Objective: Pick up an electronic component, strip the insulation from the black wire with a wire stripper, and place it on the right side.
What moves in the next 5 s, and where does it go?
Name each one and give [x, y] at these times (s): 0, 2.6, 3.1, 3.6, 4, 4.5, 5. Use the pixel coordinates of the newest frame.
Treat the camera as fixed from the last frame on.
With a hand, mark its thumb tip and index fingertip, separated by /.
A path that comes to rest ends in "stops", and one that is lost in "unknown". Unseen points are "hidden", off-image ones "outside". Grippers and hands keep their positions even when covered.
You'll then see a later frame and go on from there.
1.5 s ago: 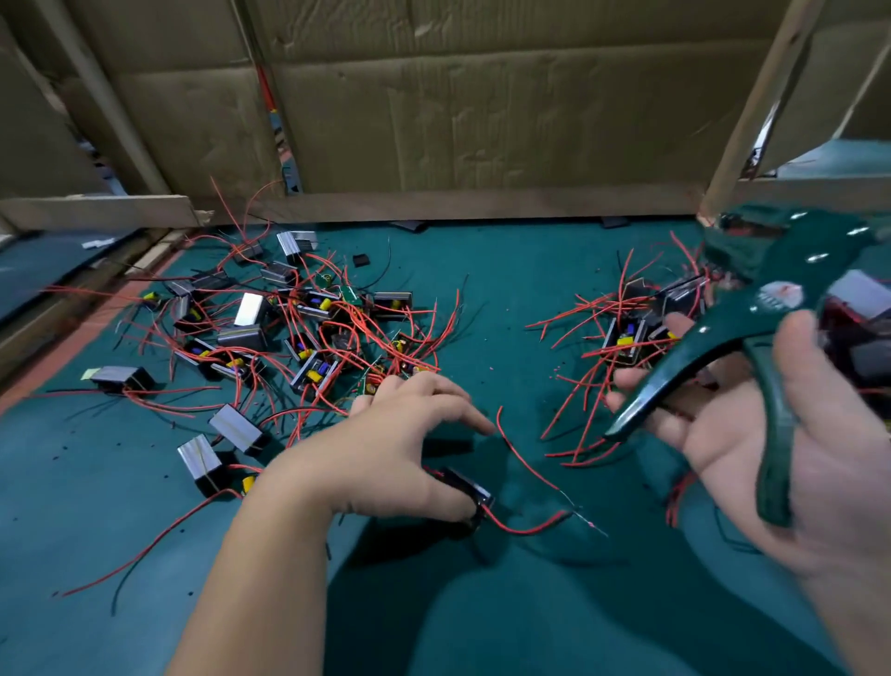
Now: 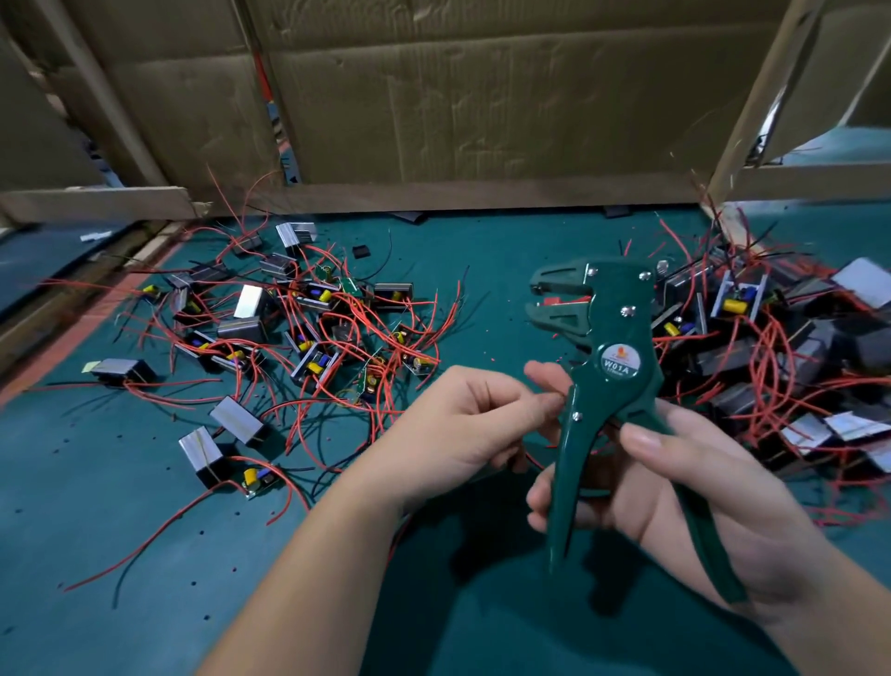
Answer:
green wire stripper: [613, 374] hidden hidden [589, 392] [596, 398] [606, 395] [615, 391]

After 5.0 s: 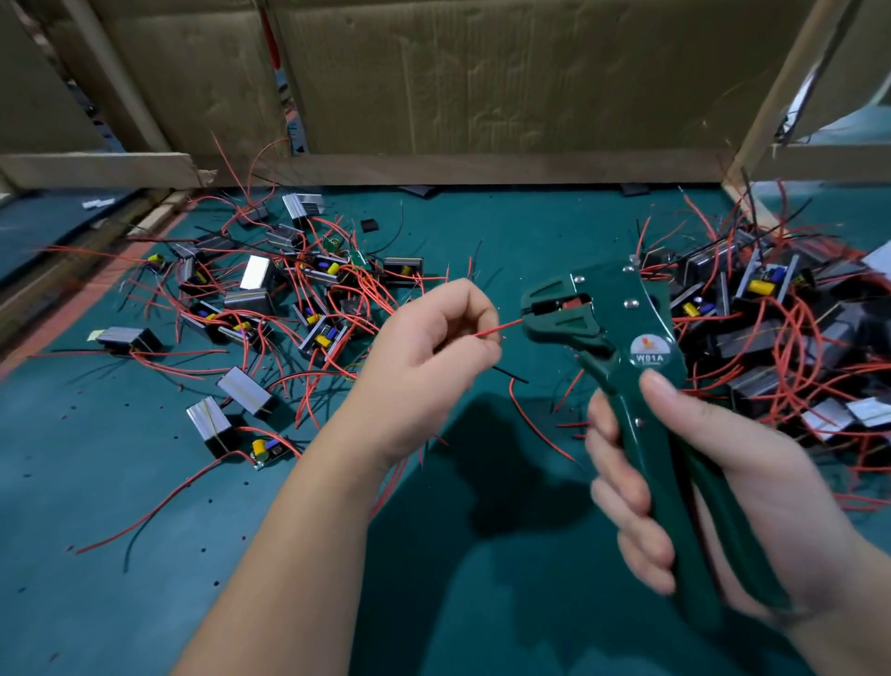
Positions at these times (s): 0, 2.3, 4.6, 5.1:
black component with red wires: hidden hidden [346, 301] [393, 310]
left hand: [490, 352]/[493, 350] [463, 258]/[484, 292] [378, 281]/[342, 254] [410, 311]/[417, 280]
right hand: [646, 392]/[603, 445] [629, 365]/[583, 429] unknown

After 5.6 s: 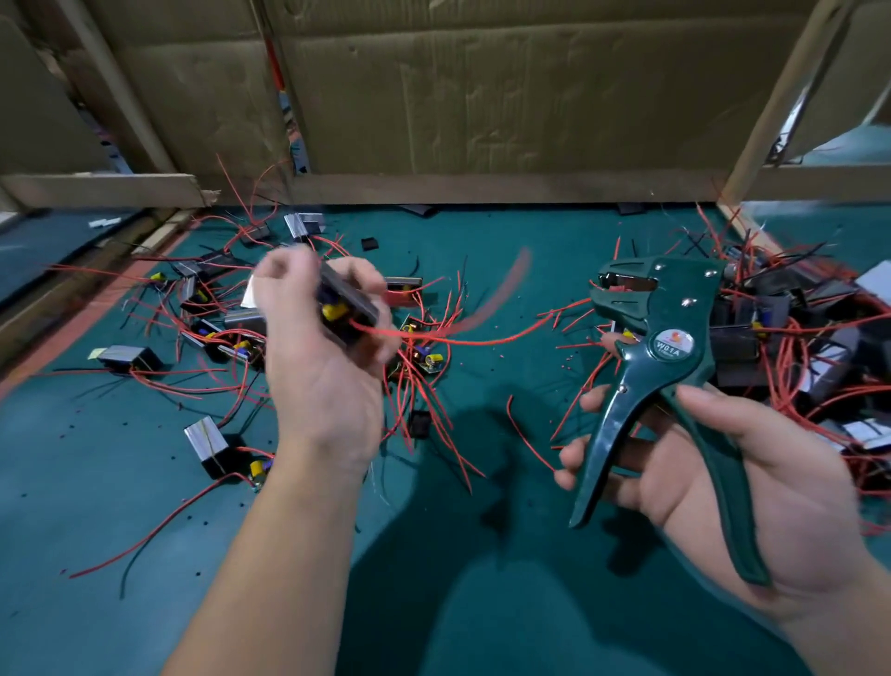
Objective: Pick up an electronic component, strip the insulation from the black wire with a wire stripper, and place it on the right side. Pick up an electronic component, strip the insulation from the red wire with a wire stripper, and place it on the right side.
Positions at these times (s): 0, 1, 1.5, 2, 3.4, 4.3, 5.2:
green wire stripper: [668, 355] [655, 363] [655, 363] [668, 356] [711, 356] [715, 354] [773, 334]
black component with red wires: [341, 304] [455, 333] [463, 332] [460, 328] [440, 249] stops
black component with red wires: hidden hidden hidden hidden [411, 298] [463, 154] [574, 395]
left hand: [301, 243]/[322, 256] [461, 379]/[482, 278] [500, 396]/[486, 261] [473, 362]/[470, 293] [415, 289]/[387, 278] [459, 137]/[468, 166] [534, 358]/[576, 379]
right hand: [687, 399]/[582, 365] [703, 412]/[564, 349] [702, 426]/[562, 368] [744, 346]/[574, 315] [747, 406]/[627, 367] [775, 409]/[629, 351] [797, 364]/[687, 330]

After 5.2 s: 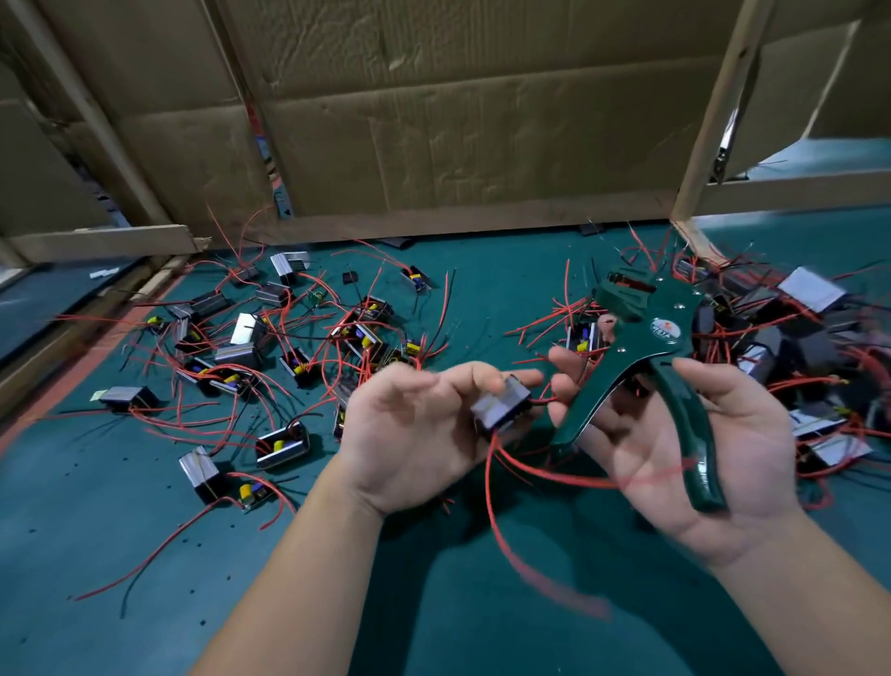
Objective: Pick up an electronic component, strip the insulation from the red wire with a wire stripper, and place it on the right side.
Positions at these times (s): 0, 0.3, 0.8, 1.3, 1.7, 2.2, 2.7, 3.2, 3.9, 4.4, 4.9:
green wire stripper: [657, 342] [641, 347] [639, 339] hidden hidden hidden hidden [627, 343] hidden hidden [614, 355]
black component with red wires: [501, 404] [495, 422] [455, 473] hidden hidden hidden hidden hidden hidden hidden hidden
left hand: [462, 375]/[507, 390] [539, 412]/[491, 403] [519, 438]/[523, 430] unknown
right hand: [676, 365]/[593, 342] [660, 371]/[571, 328] [667, 365]/[564, 305] unknown

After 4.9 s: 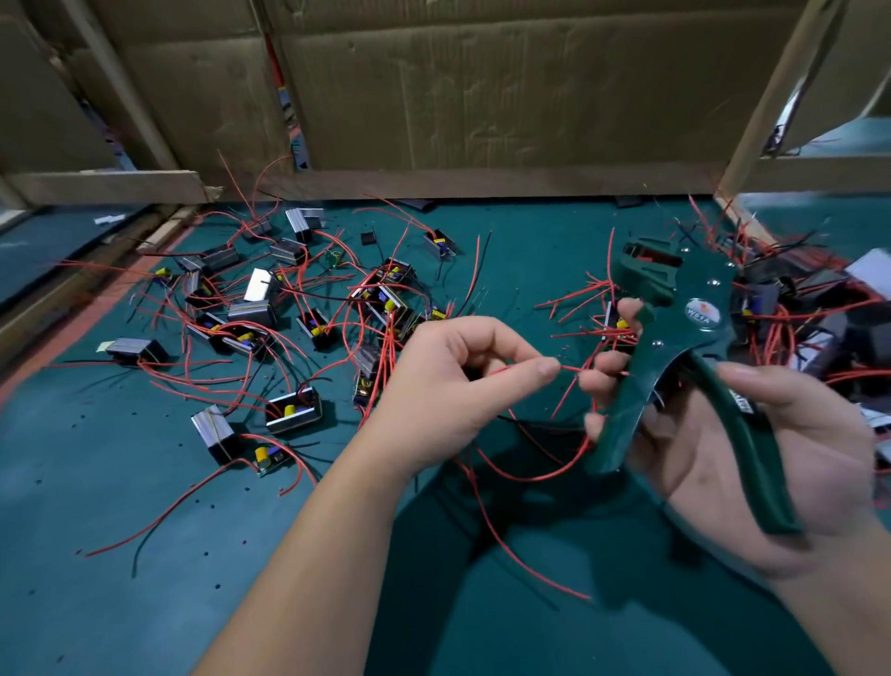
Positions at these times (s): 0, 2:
green wire stripper: [693, 328] [629, 377]
left hand: [557, 363]/[540, 382] [508, 314]/[522, 313]
right hand: [749, 380]/[619, 298] [676, 383]/[568, 431]

